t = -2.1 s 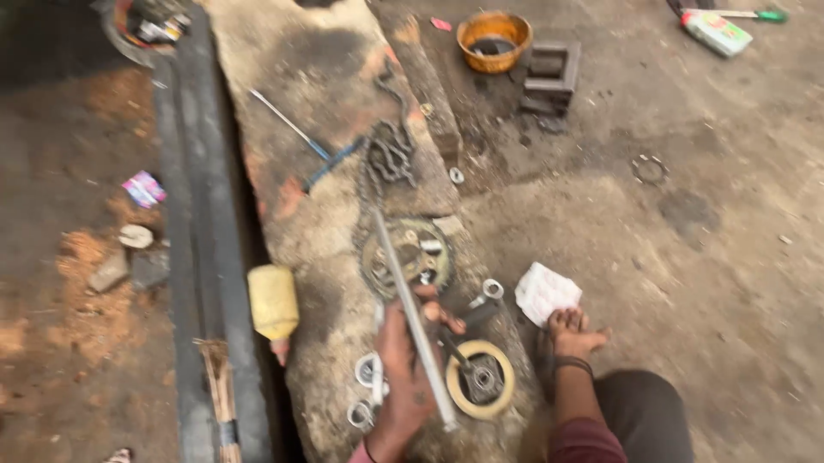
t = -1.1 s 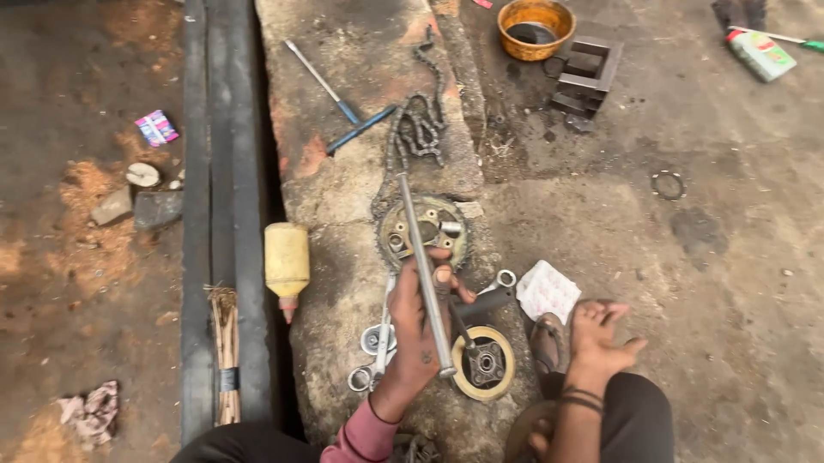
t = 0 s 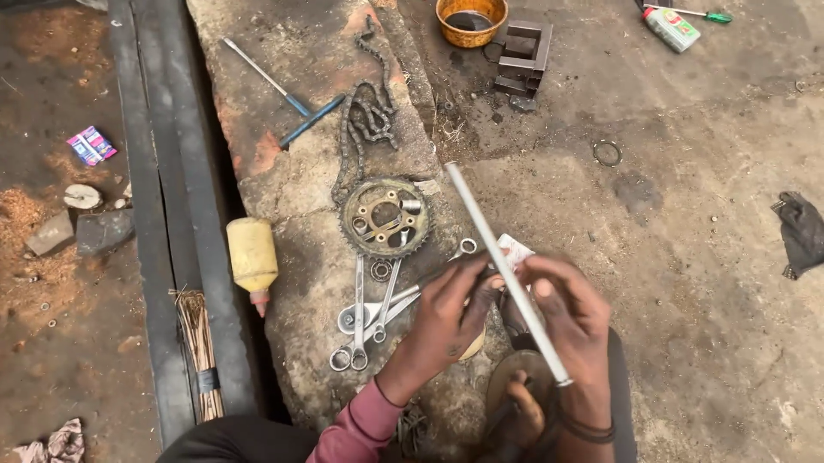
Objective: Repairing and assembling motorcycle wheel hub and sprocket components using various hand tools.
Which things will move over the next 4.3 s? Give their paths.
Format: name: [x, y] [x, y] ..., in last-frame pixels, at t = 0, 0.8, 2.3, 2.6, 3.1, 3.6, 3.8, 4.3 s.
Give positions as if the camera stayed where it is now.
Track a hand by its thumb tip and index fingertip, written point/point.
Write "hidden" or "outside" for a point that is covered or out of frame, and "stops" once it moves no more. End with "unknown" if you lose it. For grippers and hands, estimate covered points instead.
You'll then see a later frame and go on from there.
silver T-handle socket wrench: [507, 275] [583, 309] [641, 304] [621, 276] [636, 280] [632, 293] [643, 298] [651, 298]
round clutch hub with cream rim: [471, 342] hidden [484, 318] stops
left hand: [497, 280]/[499, 250] [551, 323]/[523, 297] [470, 362]/[464, 286] [469, 359]/[466, 286] [469, 354]/[465, 283] stops
right hand: [539, 290]/[527, 265] [602, 341]/[555, 299] [573, 270]/[554, 290] [603, 289]/[583, 272] [714, 306]/[589, 303] [640, 302]/[598, 307] [630, 301]/[591, 312] [628, 276]/[601, 306]

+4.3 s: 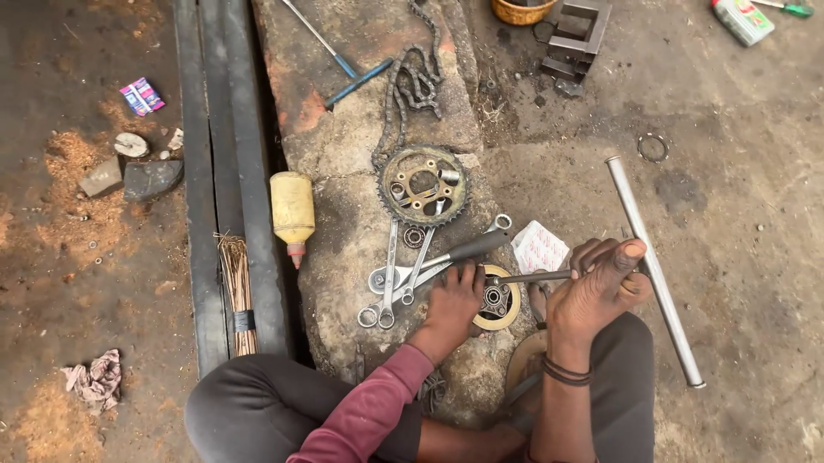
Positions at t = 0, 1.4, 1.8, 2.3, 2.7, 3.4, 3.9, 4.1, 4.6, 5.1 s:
silver T-handle socket wrench: [653, 271] [622, 264] [615, 284] [606, 259] [595, 255] [625, 218] [611, 212] [604, 213] [587, 248] [588, 252]
round clutch hub with cream rim: [493, 297] [494, 300] [494, 299] [495, 296] [496, 296] [512, 296] [512, 296] [512, 296] [512, 296] [499, 298]
left hand: [475, 335]/[476, 268] [471, 331]/[469, 264] [469, 334]/[469, 265] [473, 332]/[470, 263] [476, 334]/[470, 263] [511, 306]/[506, 223] [537, 275]/[522, 202] [540, 274]/[529, 207] [521, 270]/[534, 247] [498, 329]/[495, 262]
right hand: [631, 248]/[604, 281] [621, 273]/[584, 274] [594, 249]/[571, 261] [660, 286]/[567, 280] [607, 283]/[565, 269] [631, 223]/[605, 239] [600, 207]/[585, 226] [592, 209]/[578, 227] [567, 209]/[555, 233] [636, 268]/[566, 252]

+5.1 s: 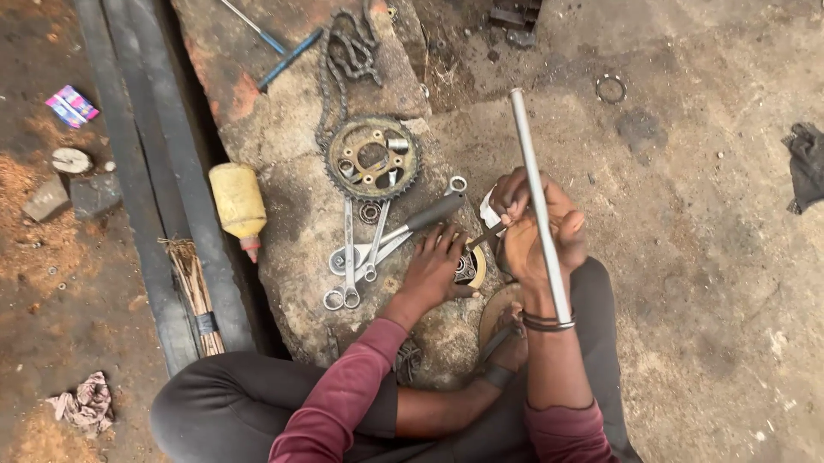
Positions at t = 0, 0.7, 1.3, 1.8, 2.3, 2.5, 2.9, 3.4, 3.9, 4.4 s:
silver T-handle socket wrench: [539, 210] [566, 178] [529, 167] [536, 175] [533, 177] [531, 183] [540, 188] [526, 191] [495, 181] [515, 188]
round clutch hub with cream rim: [463, 266] [457, 262] [443, 242] stops
left hand: [473, 295]/[463, 230] [475, 293]/[445, 230] [471, 230]/[475, 210] [476, 232]/[476, 213] [472, 245]/[477, 209] [477, 238]/[476, 218] [474, 241]/[482, 214] [469, 238]/[474, 215] stops
right hand: [585, 220]/[520, 212] [557, 174]/[544, 189] [537, 189]/[507, 179] [581, 190]/[517, 199] [525, 194]/[517, 183] [508, 193]/[510, 195] [511, 178]/[519, 190] [600, 196]/[512, 202] [510, 213]/[481, 184] [476, 191]/[482, 200]

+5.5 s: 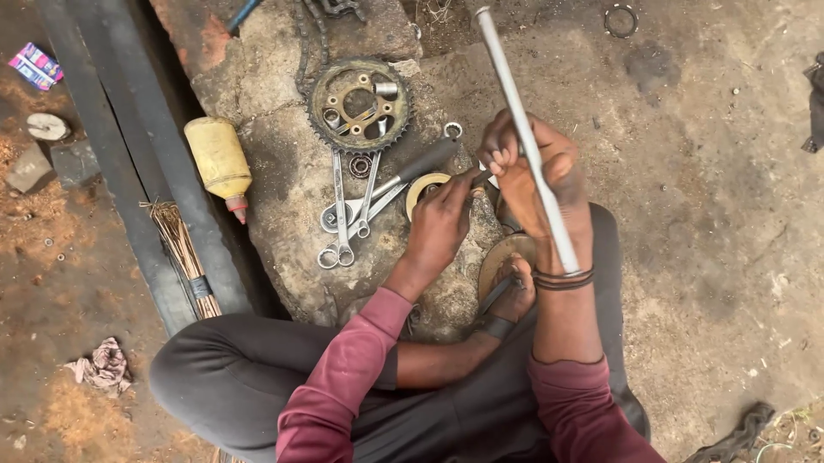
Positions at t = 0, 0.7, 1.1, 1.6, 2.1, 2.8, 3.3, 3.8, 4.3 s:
silver T-handle socket wrench: [528, 144] [551, 142] [552, 149] [537, 156] [511, 145] [529, 168] [551, 159] [720, 196] [741, 195]
left hand: [463, 201]/[476, 168] [468, 203]/[480, 175] [473, 203]/[484, 173] [469, 203]/[476, 179] [468, 200]/[472, 173] [470, 213]/[477, 181] [475, 208]/[481, 184] [446, 243]/[446, 198] [431, 241]/[444, 183]
right hand: [569, 168]/[507, 162] [507, 128]/[518, 142] [526, 103]/[528, 133] [600, 184]/[501, 187] [531, 184]/[498, 175] [505, 128]/[497, 143] [535, 144]/[532, 131] [736, 215]/[669, 175] [753, 213]/[678, 170]

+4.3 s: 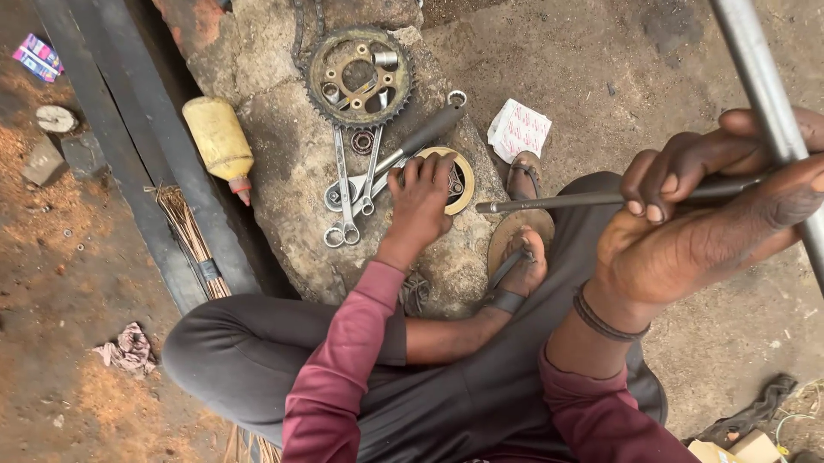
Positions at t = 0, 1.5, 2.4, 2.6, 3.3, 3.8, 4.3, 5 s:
silver T-handle socket wrench: [788, 174] [627, 116] [560, 130] [553, 134] [554, 79] [578, 67] [604, 79] [574, 86]
round clutch hub with cream rim: [443, 180] [468, 207] [476, 206] [477, 203] [476, 203] [478, 203] [482, 199] [479, 194]
left hand: [440, 214]/[451, 153] [456, 202]/[465, 186] [478, 238]/[460, 151] [477, 237]/[461, 149] [477, 233]/[467, 152] [478, 230]/[469, 161] [476, 226]/[472, 156] [474, 222]/[471, 154]
right hand: [801, 198]/[711, 142] [606, 115]/[596, 53] [555, 99]/[595, 38] [544, 90]/[564, 37] [507, 61]/[556, 26] [545, 114]/[502, 95] [574, 117]/[548, 114] [508, 55]/[494, 49]

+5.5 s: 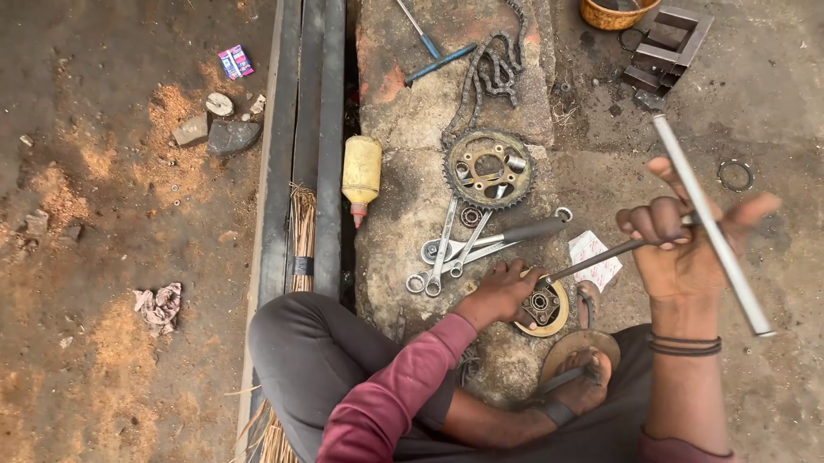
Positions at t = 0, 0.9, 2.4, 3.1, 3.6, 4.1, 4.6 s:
silver T-handle socket wrench: [707, 223] [718, 227] [770, 249] [684, 231] [720, 245] [686, 229] [677, 234]
right hand: [779, 209]/[659, 186] [770, 262]/[683, 220] [712, 222]/[729, 235] [669, 233]/[660, 246] [709, 211]/[671, 244] [772, 275]/[657, 242] [694, 263]/[653, 247]

